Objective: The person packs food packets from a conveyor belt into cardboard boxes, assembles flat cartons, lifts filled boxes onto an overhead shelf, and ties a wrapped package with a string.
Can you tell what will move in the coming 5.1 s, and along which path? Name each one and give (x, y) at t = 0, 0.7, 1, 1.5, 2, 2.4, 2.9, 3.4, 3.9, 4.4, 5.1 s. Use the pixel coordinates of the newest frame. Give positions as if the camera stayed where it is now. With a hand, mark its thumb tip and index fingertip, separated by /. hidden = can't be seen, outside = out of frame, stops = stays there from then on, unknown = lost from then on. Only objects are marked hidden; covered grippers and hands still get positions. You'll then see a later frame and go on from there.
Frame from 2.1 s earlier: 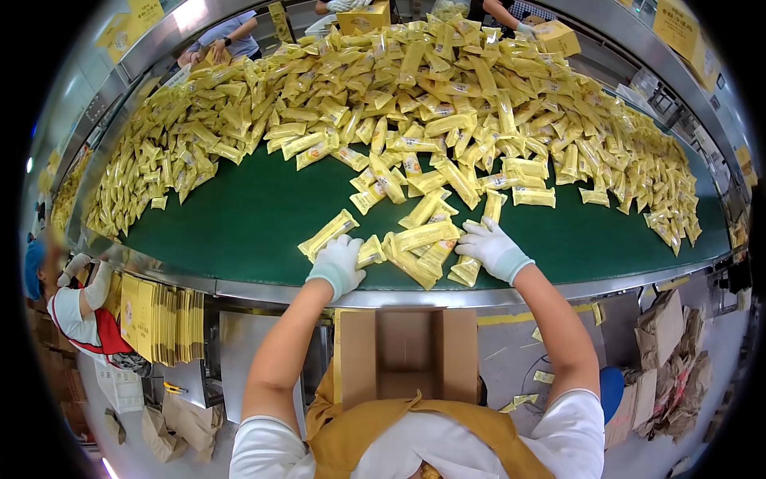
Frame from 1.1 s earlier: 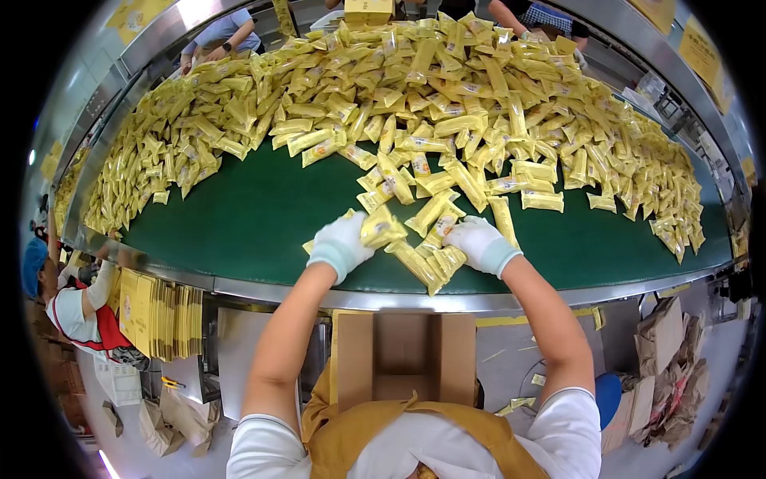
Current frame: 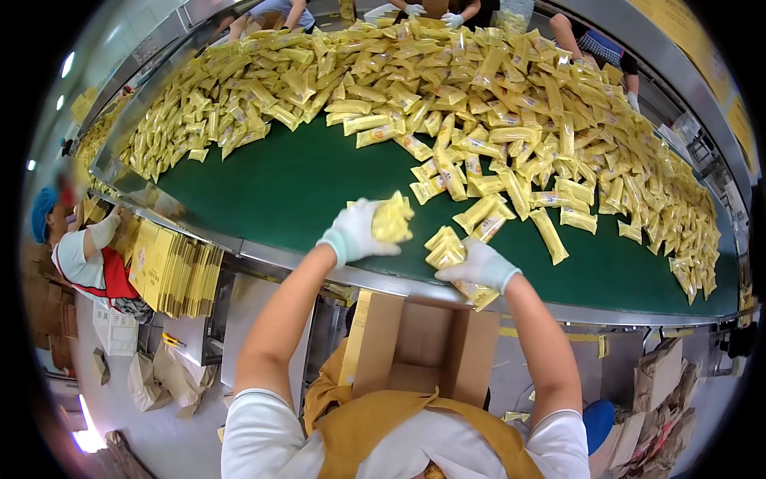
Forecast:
bunch of yellow food packets: (385, 219) (393, 234) (390, 229) (437, 332) (426, 325) stops
bunch of yellow food packets: (457, 261) (469, 261) (475, 241) (404, 361) (400, 371) (400, 370) (410, 367) stops
bunch of yellow food packets: hidden hidden hidden hidden hidden hidden hidden (379, 224) (399, 211) (463, 214) (417, 228)
bunch of yellow food packets: hidden hidden hidden hidden hidden hidden hidden (533, 264) (509, 262) (488, 263) (504, 242)
left hand: (396, 252)/(381, 206) (395, 263)/(390, 215) (395, 255)/(380, 197) (421, 372)/(446, 293) (431, 334)/(453, 312) (419, 353)/(437, 326) (483, 187)/(470, 161) (387, 251)/(395, 223) (397, 230)/(390, 190) (463, 229)/(450, 215) (429, 259)/(430, 218)
right hand: (441, 274)/(459, 252) (456, 281)/(465, 234) (457, 272)/(487, 214) (410, 384)/(400, 350) (396, 394)/(399, 367) (403, 388)/(405, 366) (515, 190)/(535, 181) (482, 249)/(496, 214) (513, 277)/(515, 257) (499, 273)/(501, 259) (496, 261)/(511, 223)

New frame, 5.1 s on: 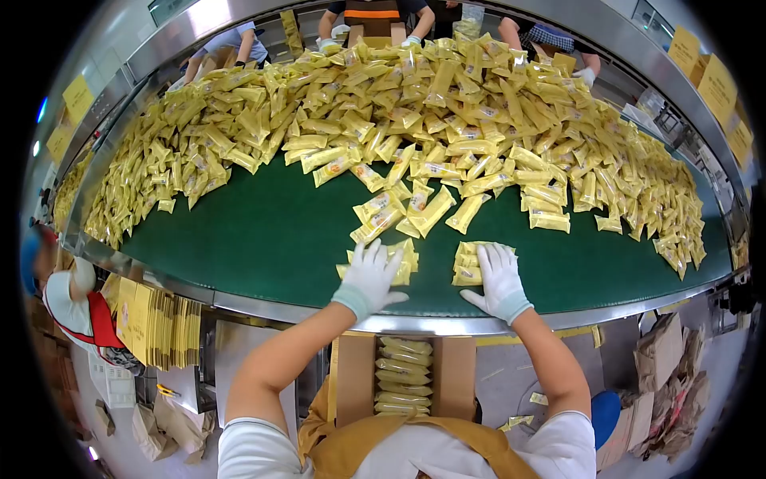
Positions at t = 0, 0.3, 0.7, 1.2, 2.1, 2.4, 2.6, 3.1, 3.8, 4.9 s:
bunch of yellow food packets: (385, 262) (394, 267) (380, 222) (393, 256) (331, 274) (342, 342) (391, 369) (415, 367) (404, 356) (404, 356)
bunch of yellow food packets: (476, 263) (486, 262) (463, 221) (498, 274) (514, 310) (429, 375) (399, 400) (392, 410) (403, 395) (403, 395)
left hand: (401, 293)/(397, 250) (402, 298)/(390, 240) (403, 243)/(374, 217) (399, 288)/(383, 243) (339, 250)/(338, 244) (299, 315)/(356, 298) (391, 400)/(406, 332) (413, 374)/(425, 339) (414, 233)/(409, 221) (365, 247)/(372, 227)
right hand: (471, 283)/(481, 244) (484, 286)/(487, 237) (467, 247)/(464, 209) (493, 301)/(499, 260) (523, 295)/(495, 286) (414, 411)/(395, 363) (402, 415)/(382, 387) (396, 429)/(393, 393) (470, 220)/(473, 210) (429, 292)/(419, 273)

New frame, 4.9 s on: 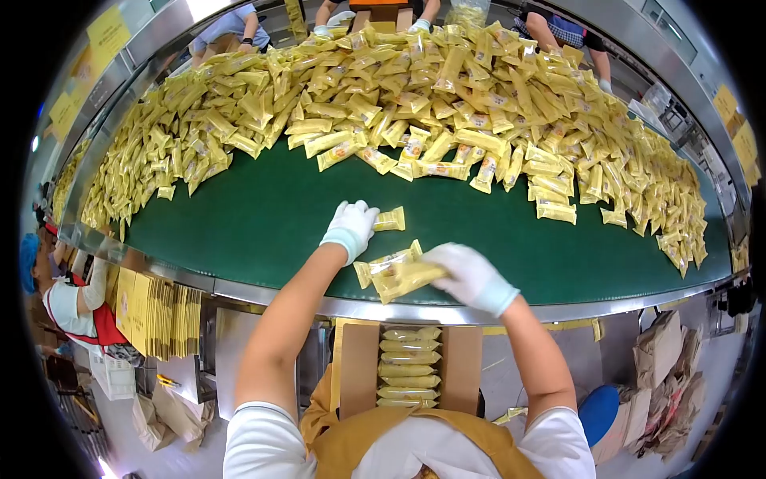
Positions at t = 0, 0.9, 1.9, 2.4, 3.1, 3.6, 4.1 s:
yellow cardboard box: (409, 368) (409, 368) (409, 368) (411, 374) (432, 317) hidden hidden
bunch of yellow food packets: (381, 220) (386, 263) (409, 394) hidden hidden hidden hidden
bunch of yellow food packets: (409, 275) (478, 272) (419, 416) hidden hidden hidden hidden
left hand: (371, 234)/(378, 213) (382, 281)/(382, 242) (413, 417)/(426, 383) (406, 410)/(409, 372) (413, 385)/(355, 335) outside outside
right hand: (437, 281)/(427, 261) (483, 287)/(485, 254) (437, 411)/(449, 405) (434, 341)/(450, 335) (502, 300)/(504, 298) unknown

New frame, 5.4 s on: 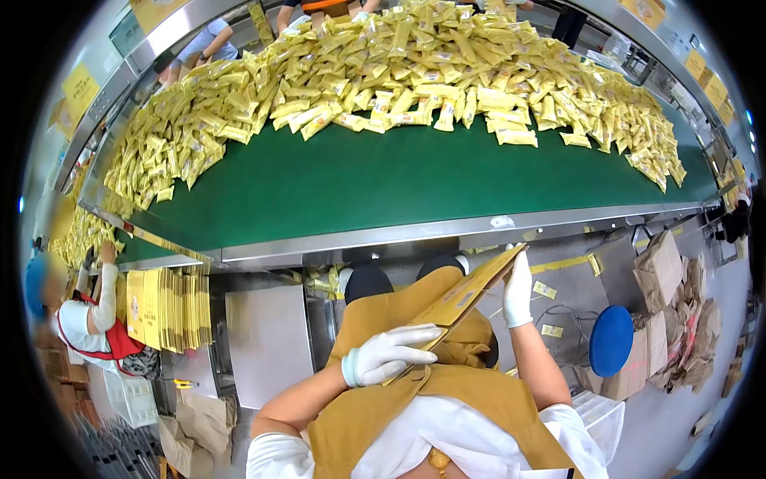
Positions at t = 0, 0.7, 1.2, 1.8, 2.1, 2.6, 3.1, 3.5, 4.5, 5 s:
yellow cardboard carton: (461, 305) (428, 192) (412, 248) (386, 286) (398, 279) (394, 274) (397, 294) (370, 289) stops
left hand: (406, 363)/(432, 361) (383, 255)/(408, 246) (376, 326)/(368, 318) (392, 282)/(390, 262) (393, 252)/(389, 230) (383, 293)/(386, 221) (345, 296)/(370, 283) (358, 301)/(355, 306) (298, 168)/(290, 151) (355, 103)/(331, 93)
right hand: (521, 253)/(511, 242) (492, 238)/(499, 227) (489, 269)/(483, 245) (415, 305)/(429, 280) (429, 273)/(458, 227) (497, 239)/(481, 234) (450, 309)/(462, 255) (398, 312)/(411, 262) (485, 160)/(489, 160) (460, 96)/(468, 97)

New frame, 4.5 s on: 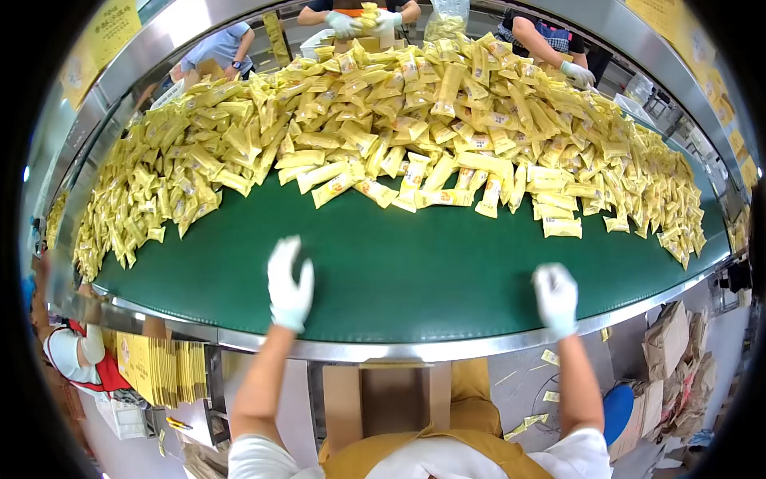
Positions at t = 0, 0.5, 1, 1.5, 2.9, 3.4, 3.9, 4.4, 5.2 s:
bunch of yellow food packets: hidden hidden hidden (295, 293) (357, 280) (338, 271) (335, 294) (374, 273) (347, 300)
bunch of yellow food packets: hidden hidden hidden (464, 311) (480, 269) (447, 275) (476, 288) (504, 226) (483, 253)
left hand: (308, 265)/(297, 242) (383, 167)/(353, 146) (389, 246)/(380, 218) (323, 309)/(312, 267) (355, 301)/(346, 269) (328, 294)/(330, 268) (346, 326)/(325, 271) (359, 307)/(372, 256) (356, 334)/(347, 281)
right hand: (536, 278)/(539, 275) (508, 171)/(514, 168) (408, 223)/(418, 213) (450, 307)/(470, 258) (491, 287)/(491, 272) (461, 275)/(457, 271) (474, 317)/(487, 268) (488, 235)/(503, 226) (475, 281)/(492, 242)

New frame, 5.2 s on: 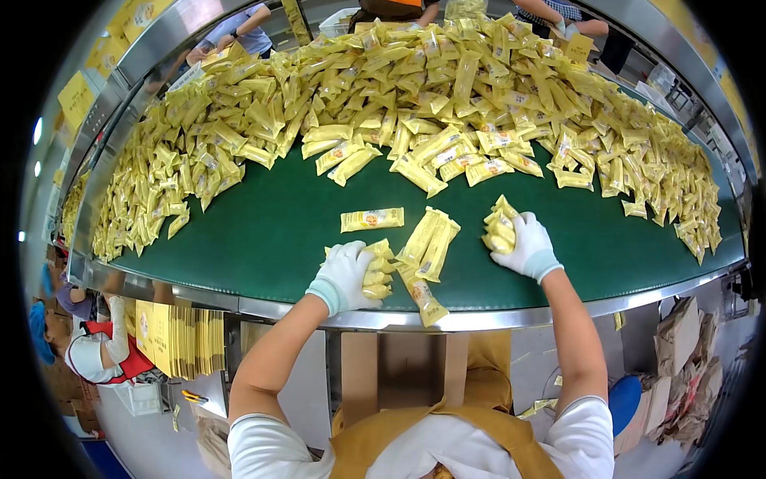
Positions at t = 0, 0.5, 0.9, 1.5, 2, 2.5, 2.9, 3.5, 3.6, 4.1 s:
bunch of yellow food packets: (369, 268) (337, 258) (409, 372) (410, 355) (414, 360) (408, 351) stops
bunch of yellow food packets: (503, 228) (516, 284) (451, 350) (398, 393) (399, 400) (407, 389) stops
yellow food packet: (423, 297) (423, 297) (423, 297) (423, 297) (423, 297) (423, 297) (423, 297) (412, 316) (407, 317) (348, 296)
yellow food packet: hidden hidden hidden hidden hidden hidden hidden (493, 239) (497, 247) (515, 268)
left hand: (377, 302)/(370, 249) (354, 284)/(318, 236) (409, 379)/(422, 350) (416, 362)/(428, 335) (402, 378)/(411, 357) (375, 152)/(359, 130) (424, 163)/(411, 136) (405, 313)/(419, 285) (399, 328)/(416, 304) (345, 307)/(365, 291)
right hand: (495, 253)/(512, 217) (507, 300)/(500, 253) (418, 417)/(391, 386) (405, 406)/(393, 384) (417, 418)/(411, 394) (499, 156)/(510, 140) (464, 152)/(483, 137) (481, 251)/(501, 212) (493, 269)/(503, 226) (521, 270)/(509, 251)

